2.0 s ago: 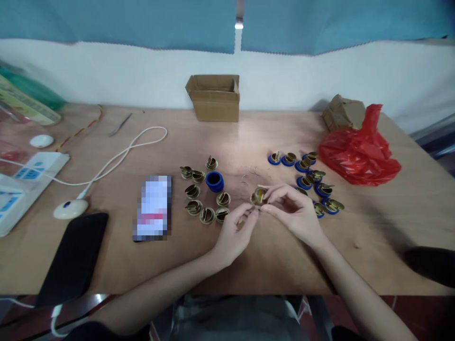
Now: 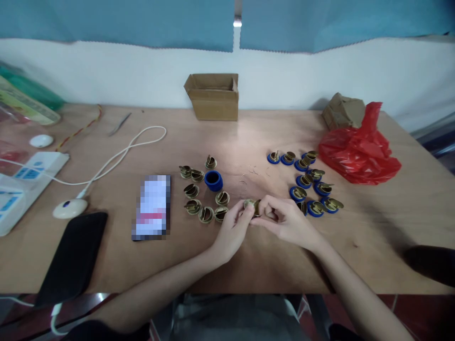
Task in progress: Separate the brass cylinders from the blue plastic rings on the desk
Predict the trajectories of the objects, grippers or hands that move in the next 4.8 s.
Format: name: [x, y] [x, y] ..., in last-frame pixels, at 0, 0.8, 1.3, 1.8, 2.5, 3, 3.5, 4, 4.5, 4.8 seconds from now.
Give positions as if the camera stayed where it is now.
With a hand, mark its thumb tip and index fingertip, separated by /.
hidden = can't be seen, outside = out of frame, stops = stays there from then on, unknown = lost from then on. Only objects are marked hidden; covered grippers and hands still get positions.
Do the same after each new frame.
brass cylinder with flap: [254, 207] [256, 211] [256, 213] [259, 216] [253, 210] [258, 224] [272, 205] [242, 176] [224, 165] [225, 165]
blue plastic ring: hidden hidden hidden hidden hidden [251, 208] [251, 208] [257, 213] stops
left hand: [253, 203]/[255, 215] [253, 207]/[259, 219] [248, 205]/[253, 222] [256, 210]/[262, 218] [260, 216]/[259, 211] [265, 225]/[263, 212] [258, 220]/[265, 210] [259, 225]/[268, 222] [259, 222]/[265, 221] [254, 213]/[262, 203]
right hand: [251, 219]/[264, 219] [260, 218]/[270, 226] [272, 191]/[273, 210] [261, 189]/[259, 188] [263, 195]/[266, 202] [259, 217]/[264, 217] [272, 192]/[278, 200] [243, 168]/[247, 172] [228, 158]/[231, 163] [255, 171]/[256, 176]

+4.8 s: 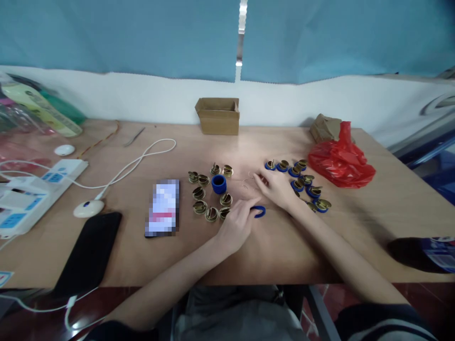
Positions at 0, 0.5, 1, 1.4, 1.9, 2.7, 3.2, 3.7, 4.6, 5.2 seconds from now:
blue plastic ring: [258, 211] [234, 185] [220, 179] stops
brass cylinder with flap: [298, 185] [298, 185] [298, 185] [298, 185] [291, 189] [264, 200] [261, 198] [261, 202] stops
blue plastic ring: [296, 188] [296, 188] [296, 188] [296, 188] [289, 191] [262, 198] [260, 197] [259, 201] stops
left hand: [255, 210]/[262, 200] [228, 179]/[232, 176] [216, 172]/[218, 174] [217, 169]/[220, 166] [266, 215]/[271, 210] [260, 209]/[258, 199] [258, 210]/[255, 200] [258, 212]/[255, 204] stops
right hand: [255, 175]/[256, 181] [261, 199]/[264, 206] [262, 200]/[264, 208] [293, 180]/[292, 184] [288, 191]/[290, 196] [261, 206]/[260, 198] [262, 205]/[260, 199] [263, 206]/[259, 199] [263, 207]/[262, 203] [262, 208]/[262, 206]

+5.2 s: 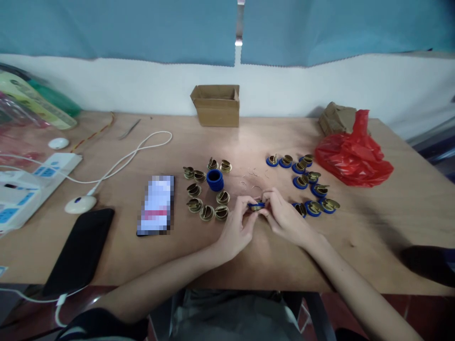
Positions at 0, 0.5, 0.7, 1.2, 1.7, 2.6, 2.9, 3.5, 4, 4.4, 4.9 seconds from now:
left hand: [258, 212]/[256, 203] [256, 209]/[255, 202] [256, 209]/[251, 203] [255, 207]/[246, 208] [255, 207]/[246, 201] [260, 212]/[253, 211] [257, 211]/[250, 210] [256, 209]/[248, 210] [256, 209]/[248, 210] stops
right hand: [261, 207]/[261, 206] [259, 208]/[258, 204] [258, 208]/[256, 203] [255, 208]/[260, 196] [257, 206]/[259, 196] [258, 207]/[260, 196] [260, 205]/[262, 196] [259, 208]/[259, 195] stops

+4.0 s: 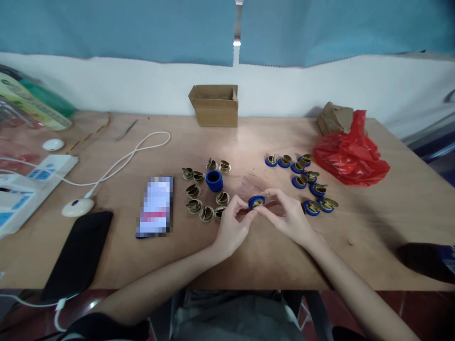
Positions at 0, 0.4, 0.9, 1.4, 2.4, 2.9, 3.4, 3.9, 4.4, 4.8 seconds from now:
brass cylinder with flap: [257, 203] [257, 204] [258, 204] [257, 206] [257, 205] [256, 200] [257, 199] [257, 196] [263, 195] [263, 199]
blue plastic ring: [257, 201] [257, 202] [256, 203] [257, 204] [257, 205] [255, 202] [256, 204] [255, 205] [252, 216] [254, 213]
left hand: [256, 209]/[248, 211] [256, 210]/[248, 213] [256, 213]/[248, 214] [256, 211]/[250, 213] [254, 212]/[247, 212] [253, 206]/[247, 205] [254, 206]/[250, 203] [254, 206]/[251, 200] [256, 209]/[254, 206] [257, 210]/[254, 207]
right hand: [257, 209]/[261, 198] [257, 210]/[261, 199] [258, 206]/[258, 198] [258, 210]/[262, 202] [254, 213]/[265, 207] [265, 200]/[264, 201] [266, 199]/[261, 201] [261, 204]/[259, 204] [265, 197]/[265, 202] [264, 197]/[264, 203]

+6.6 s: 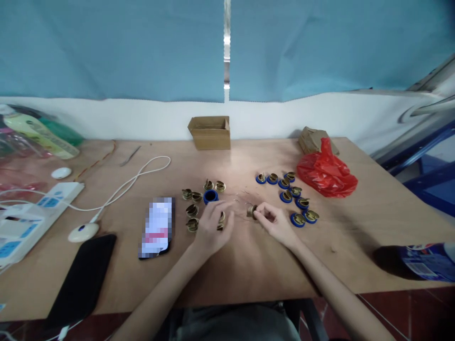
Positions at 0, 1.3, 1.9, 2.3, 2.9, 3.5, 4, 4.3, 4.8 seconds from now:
brass cylinder with flap: [252, 212] [247, 230] [248, 234] [248, 237] stops
left hand: [229, 213]/[232, 203] [250, 240]/[250, 221] [250, 242]/[255, 223] [251, 242]/[256, 225] [254, 244]/[257, 232] stops
right hand: [254, 212]/[258, 219] [255, 210]/[256, 222] [256, 213]/[249, 203] [256, 209]/[252, 207] [260, 205]/[255, 202] [258, 205]/[254, 209] [252, 210]/[255, 215] [253, 212]/[254, 217] [256, 212]/[254, 215]

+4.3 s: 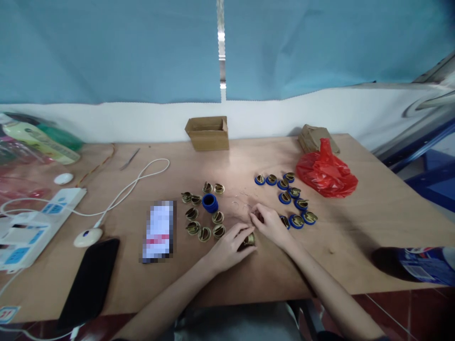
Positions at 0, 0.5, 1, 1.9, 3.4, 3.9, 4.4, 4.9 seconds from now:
right hand: [253, 214]/[253, 218] [256, 214]/[253, 216] [253, 212]/[254, 208] [255, 209]/[253, 208] [257, 205]/[255, 205] stops

